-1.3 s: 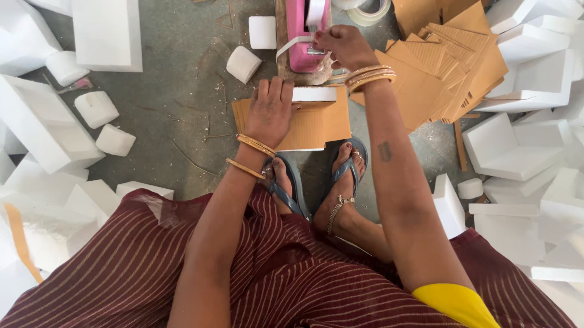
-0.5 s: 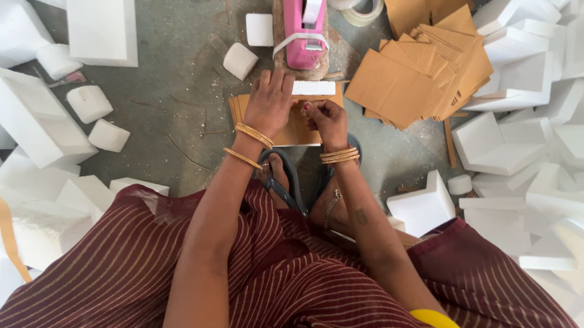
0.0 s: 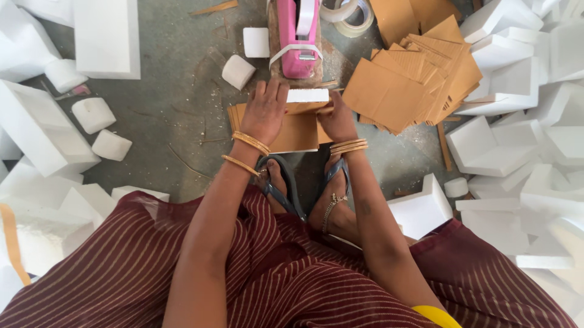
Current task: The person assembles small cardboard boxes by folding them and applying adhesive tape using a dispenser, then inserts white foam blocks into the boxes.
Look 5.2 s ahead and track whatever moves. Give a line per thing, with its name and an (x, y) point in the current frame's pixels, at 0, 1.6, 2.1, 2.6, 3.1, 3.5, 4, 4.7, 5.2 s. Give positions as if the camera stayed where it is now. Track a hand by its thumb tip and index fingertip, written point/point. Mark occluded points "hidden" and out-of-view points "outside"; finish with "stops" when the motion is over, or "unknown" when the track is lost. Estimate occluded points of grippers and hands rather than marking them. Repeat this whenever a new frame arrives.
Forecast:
cardboard-covered foam corner piece: (297, 109) (304, 123) (302, 128) (312, 125) (312, 133) (298, 108) (295, 103) (286, 99) (280, 91)
left hand: (284, 110)/(284, 86) (293, 120)/(296, 109) (305, 134)/(312, 123) (303, 123)/(310, 107) (303, 129)/(310, 116) (286, 104)/(286, 84) (282, 98)/(282, 75) (271, 100)/(258, 78) (276, 125)/(242, 76)
right hand: (320, 113)/(327, 91) (311, 103)/(304, 91) (310, 101)/(323, 82) (328, 105)/(330, 99) (315, 107)/(330, 96) (326, 104)/(332, 69) (296, 101)/(311, 71) (297, 112)/(311, 93) (304, 110)/(314, 88)

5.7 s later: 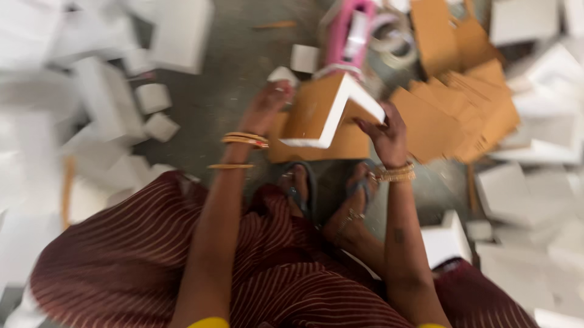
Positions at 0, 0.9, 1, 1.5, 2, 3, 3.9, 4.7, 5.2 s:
cardboard-covered foam corner piece: (330, 109) (347, 110) (340, 113) (332, 116) (327, 124) (327, 123) (338, 118) stops
left hand: (285, 95)/(295, 87) (330, 108)/(321, 89) (316, 95)/(312, 95) (296, 104)/(297, 108) (319, 119)/(314, 90) (315, 116)/(311, 92) (327, 101)/(325, 90) (326, 111)/(328, 94) (324, 117)/(326, 94)
right hand: (363, 124)/(370, 108) (376, 116)/(390, 100) (368, 118)/(382, 103) (360, 120)/(377, 101) (348, 126)/(363, 105) (364, 132)/(364, 112) (342, 132)/(341, 130) (333, 124)/(352, 135) (376, 112)/(380, 96)

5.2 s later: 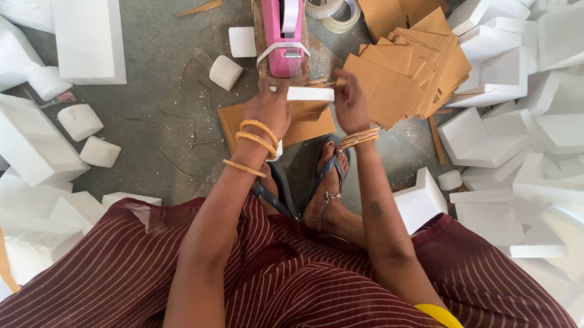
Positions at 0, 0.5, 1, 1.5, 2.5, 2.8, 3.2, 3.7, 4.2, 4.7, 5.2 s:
cardboard-covered foam corner piece: (297, 105) (294, 106) (295, 111) (295, 114) (294, 124) (295, 129) (305, 124) (333, 107) (309, 129) (293, 122) (302, 91)
left hand: (285, 107)/(282, 82) (285, 110)/(287, 81) (289, 119)/(288, 99) (290, 120)/(289, 100) (300, 133)/(308, 120) (299, 136)/(309, 123) (285, 135)/(296, 121) (321, 148)/(306, 111) (315, 136)/(280, 98) (245, 93)/(257, 102) (244, 90)/(262, 66)
right hand: (337, 92)/(338, 74) (299, 70)/(307, 43) (295, 62)/(306, 40) (294, 70)/(307, 38) (302, 106)/(305, 80) (298, 112)/(312, 84) (324, 96)/(333, 80) (357, 101)/(359, 78) (327, 133)/(329, 100) (313, 151)/(318, 111) (335, 139)/(343, 104)

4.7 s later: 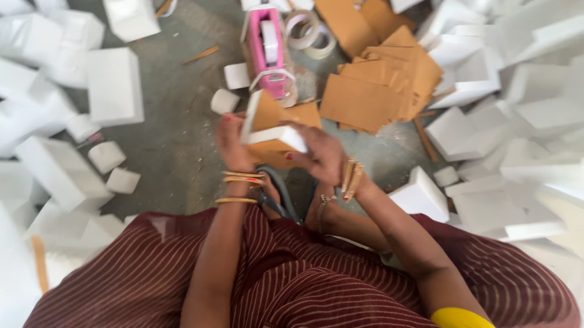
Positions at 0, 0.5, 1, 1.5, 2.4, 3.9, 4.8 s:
cardboard-covered foam corner piece: (272, 132) (273, 97) (292, 94) (284, 99) (282, 103) (292, 96) outside
left hand: (229, 114)/(241, 122) (217, 106)/(234, 86) (262, 110)/(262, 94) (267, 117)/(259, 100) (262, 119)/(251, 99) (249, 110)/(251, 96) (270, 125)/(268, 118)
right hand: (290, 154)/(288, 118) (305, 139)/(304, 107) (318, 143)/(298, 130) (312, 150)/(294, 133) (331, 144)/(309, 118) (326, 139)/(319, 117) outside

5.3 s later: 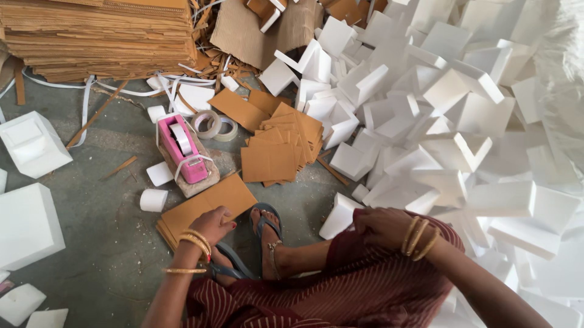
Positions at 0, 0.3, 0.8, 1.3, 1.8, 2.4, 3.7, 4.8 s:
white L-shaped foam piece: (340, 217) (340, 217) (340, 217) (340, 217) (340, 217) (340, 217) (312, 217) (272, 189)
left hand: (234, 223)/(227, 214) (225, 253)/(217, 240) (254, 318)/(250, 298) (260, 311)/(255, 294) (253, 316)/(245, 305) (252, 306)/(245, 302) (257, 265)/(256, 259) (179, 285)/(171, 274)
right hand: (362, 240)/(362, 231) (386, 154)/(387, 148) (279, 304)/(277, 293) (271, 262)/(287, 245) (289, 283)/(297, 254) (274, 313)/(274, 302) (311, 207)/(315, 193) (285, 187)/(301, 171)

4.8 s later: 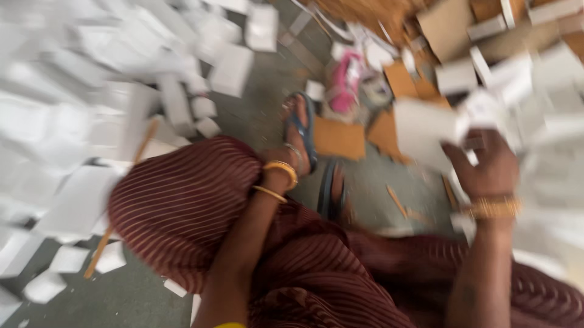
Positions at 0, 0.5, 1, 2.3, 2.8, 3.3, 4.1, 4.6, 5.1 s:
white L-shaped foam piece: (438, 135) (397, 124) (361, 109) (336, 112) (335, 123) (333, 105) (341, 103) (339, 104) (327, 110)
long brown cardboard sheet: (333, 138) (333, 138) (333, 138) (331, 115) (330, 116) (326, 109) hidden hidden hidden
small brown cardboard sheet: (387, 135) (387, 135) (387, 135) (387, 135) (387, 135) (387, 135) (387, 135) (383, 127) (334, 129)
left hand: (285, 175)/(283, 165) (295, 252)/(291, 238) (302, 189)/(291, 189) (313, 141)/(302, 134) (306, 144)/(300, 135) (305, 148)/(290, 137) (325, 125)/(325, 108) (324, 127)/(324, 111) (322, 129)/(322, 116)
right hand: (443, 145)/(469, 141) (394, 137)/(411, 130) (346, 145)/(363, 139) (321, 153)/(326, 141) (353, 147)/(362, 142) (343, 143)/(351, 128) (344, 160)/(372, 136) (371, 153)/(389, 116) (314, 151)/(355, 127)

